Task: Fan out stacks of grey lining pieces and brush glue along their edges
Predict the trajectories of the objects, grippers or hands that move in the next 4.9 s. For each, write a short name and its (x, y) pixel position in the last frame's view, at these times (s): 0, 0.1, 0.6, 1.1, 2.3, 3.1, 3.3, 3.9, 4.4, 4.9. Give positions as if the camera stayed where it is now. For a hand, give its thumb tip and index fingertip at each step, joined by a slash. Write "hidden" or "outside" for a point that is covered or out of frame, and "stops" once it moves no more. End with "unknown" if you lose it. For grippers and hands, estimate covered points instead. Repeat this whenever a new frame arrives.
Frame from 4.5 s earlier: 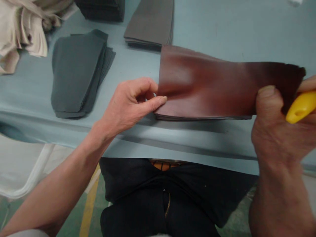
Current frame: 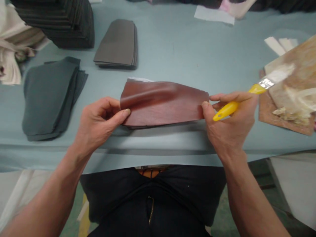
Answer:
yellow-handled glue brush: (253, 92) (268, 94) (201, 116) (193, 113) (190, 112) (192, 110) (192, 110) (192, 108) (190, 112) (188, 112)
left hand: (129, 113)/(123, 114) (129, 113)/(125, 113) (129, 112)/(127, 112) (130, 112)/(127, 115) (154, 107)/(152, 84) (135, 99)/(145, 93) (130, 104)/(138, 102) (120, 116)/(127, 113) (161, 114)/(166, 95) (161, 110)/(159, 86)
right hand: (203, 103)/(223, 99) (210, 102)/(229, 101) (166, 137)/(173, 138) (162, 129)/(170, 128) (164, 127)/(169, 126) (163, 130)/(169, 127) (164, 130)/(169, 127) (163, 129)/(169, 125) stops

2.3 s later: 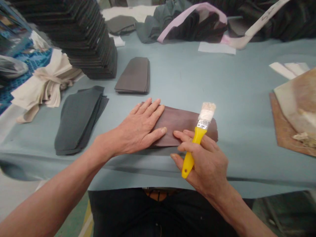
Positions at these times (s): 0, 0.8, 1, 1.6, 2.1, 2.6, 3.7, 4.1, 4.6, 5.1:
red-brown leather piece: (177, 125) (176, 126) (176, 126) (177, 126) (178, 124) (176, 122) (168, 124) stops
yellow-handled glue brush: (198, 137) (201, 135) (201, 135) (201, 134) (199, 137) (197, 136) (186, 113) (198, 110) (176, 104) (200, 107)
left hand: (164, 128)/(162, 107) (147, 122)/(156, 115) (143, 126)/(150, 124) (134, 137)/(140, 134) (170, 136)/(175, 118) (171, 132)/(168, 109) (158, 122)/(154, 104) stops
right hand: (174, 150)/(179, 149) (173, 151)/(178, 150) (173, 151)/(179, 150) (173, 150)/(178, 148) (172, 150)/(177, 149) (173, 149)/(176, 149) (166, 129)/(169, 122) (175, 126)/(181, 117) (166, 119)/(158, 113) (184, 120)/(183, 114)

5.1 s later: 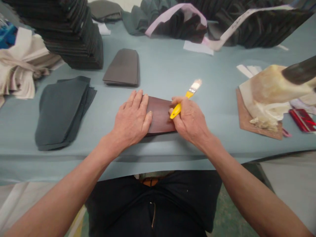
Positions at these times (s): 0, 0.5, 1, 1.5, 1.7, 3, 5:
red-brown leather piece: (159, 115) (159, 115) (159, 115) (164, 116) (164, 116) (143, 118) (135, 122)
yellow-handled glue brush: (186, 99) (188, 98) (223, 97) (214, 114) (215, 110) (155, 96) (134, 91)
left hand: (149, 113)/(146, 96) (149, 114)/(145, 96) (131, 106)/(129, 90) (124, 118)/(128, 116) (124, 126)/(130, 124) (122, 137)/(128, 131) (121, 137)/(127, 128)
right hand: (173, 110)/(172, 105) (174, 111)/(172, 104) (204, 100)/(205, 96) (195, 113)/(202, 111) (192, 114)/(203, 107) (149, 108)/(154, 101) (134, 103)/(135, 97)

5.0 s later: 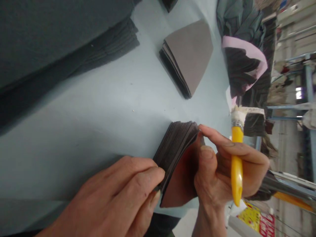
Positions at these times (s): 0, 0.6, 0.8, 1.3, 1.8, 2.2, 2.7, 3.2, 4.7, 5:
red-brown leather piece: (184, 176) (181, 183) (180, 183) (198, 184) (213, 180) (202, 168) (210, 171) (214, 171) hidden hidden
yellow-handled glue brush: (238, 150) (228, 151) (228, 153) (290, 187) (257, 202) (232, 191) (219, 190) (214, 186) (211, 184) (220, 191)
left hand: (143, 187)/(163, 176) (143, 196)/(153, 193) (156, 221)/(155, 207) (194, 230)/(171, 193) (253, 230)/(182, 193) (234, 194)/(182, 181) (252, 192)/(220, 186) (245, 201)/(209, 163) (178, 71)/(188, 55) (174, 76)/(184, 63)
right hand: (199, 145)/(221, 150) (192, 149)/(209, 152) (193, 150)/(207, 151) (256, 176)/(257, 171) (248, 192)/(242, 186) (227, 185)/(222, 178) (216, 186)/(209, 178) (211, 184)/(202, 174) (204, 182)/(197, 175) (219, 190)/(206, 180)

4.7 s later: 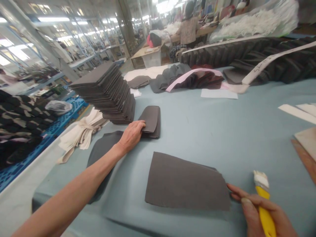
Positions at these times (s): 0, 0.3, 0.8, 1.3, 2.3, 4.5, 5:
yellow-handled glue brush: (264, 203) (265, 206) (265, 206) (267, 206) (251, 200) hidden (206, 209)
grey lining piece: (150, 119) (150, 119) (150, 119) (152, 121) (187, 183) (179, 181) (179, 181)
left hand: (148, 134)/(147, 126) (150, 136)/(150, 128) (148, 134)/(148, 128) (142, 142)/(146, 129) (161, 211)/(158, 180) (91, 195)/(100, 177) (96, 193)/(100, 176)
right hand: (237, 201)/(242, 198) (243, 201)/(243, 198) (240, 199)/(244, 198) (239, 197)/(244, 198) (232, 196)/(231, 183) unknown

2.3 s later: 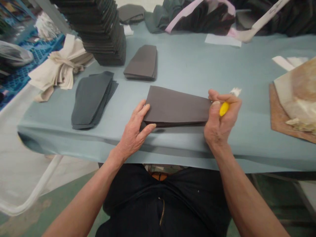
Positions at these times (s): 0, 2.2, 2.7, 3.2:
yellow-handled glue brush: (229, 103) hidden (195, 102) (225, 107)
left hand: (154, 127)/(151, 105) (82, 121)/(89, 111) (88, 121)/(89, 105) (114, 122)/(112, 97)

